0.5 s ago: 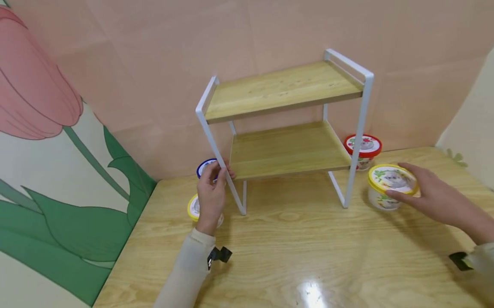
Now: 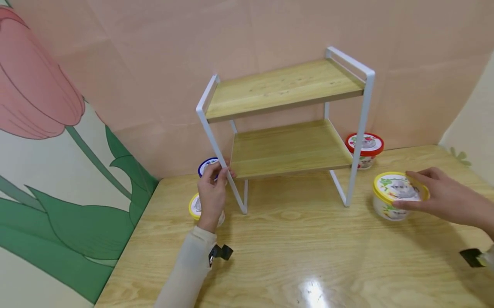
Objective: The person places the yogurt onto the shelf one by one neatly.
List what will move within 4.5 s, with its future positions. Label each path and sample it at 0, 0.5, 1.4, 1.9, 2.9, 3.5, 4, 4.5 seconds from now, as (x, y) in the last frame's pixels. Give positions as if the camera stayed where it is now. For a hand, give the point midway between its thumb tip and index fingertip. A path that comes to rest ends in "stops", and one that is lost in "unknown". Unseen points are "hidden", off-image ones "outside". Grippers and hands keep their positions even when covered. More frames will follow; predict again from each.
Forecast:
yellow-lidded yogurt tub: (398, 195) (400, 200) (405, 206) (404, 207) (390, 213) (377, 213) (369, 215) (361, 215)
right hand: (413, 188) (415, 194) (423, 197) (422, 203) (409, 209) (394, 210) (384, 213) (377, 213)

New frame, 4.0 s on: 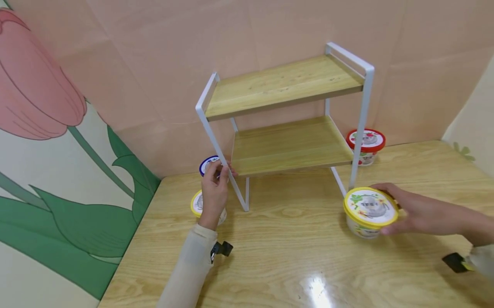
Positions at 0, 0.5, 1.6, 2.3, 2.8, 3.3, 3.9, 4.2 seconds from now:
yellow-lidded yogurt tub: (370, 211) (362, 212) (342, 212) (333, 213) stops
right hand: (385, 210) (378, 209) (358, 208) (349, 209) (344, 208) stops

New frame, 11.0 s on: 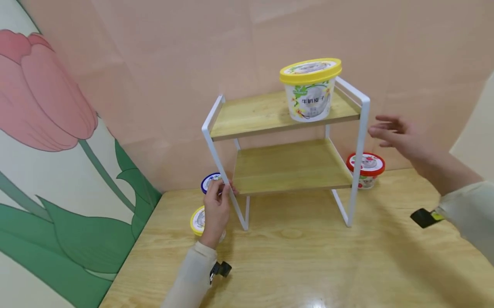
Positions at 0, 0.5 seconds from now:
right hand: (380, 124) (389, 159)

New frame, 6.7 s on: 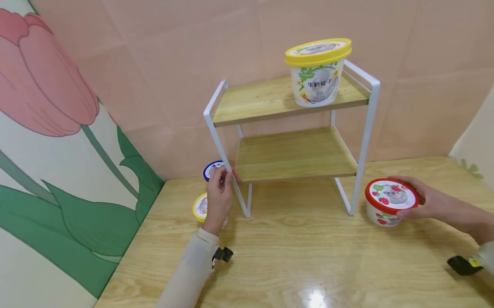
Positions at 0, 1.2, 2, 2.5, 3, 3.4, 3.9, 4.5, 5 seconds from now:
red-lidded yogurt tub: (390, 201) (392, 216) (386, 217) (378, 218) (372, 219) (367, 221) (361, 222) (351, 223) (345, 221)
right hand: (403, 193) (407, 210) (400, 213) (391, 215) (386, 217) (379, 218) (372, 218) (363, 219) (357, 218)

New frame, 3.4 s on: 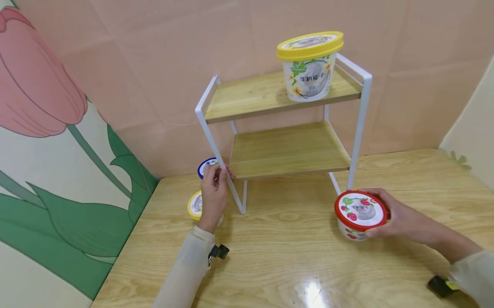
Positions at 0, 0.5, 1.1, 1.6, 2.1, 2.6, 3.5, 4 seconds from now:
red-lidded yogurt tub: (360, 215) (355, 216) (345, 217) (339, 216) (324, 215) stops
right hand: (372, 212) (366, 212) (357, 213) (351, 212) (335, 211) (336, 211) (336, 214) (335, 214)

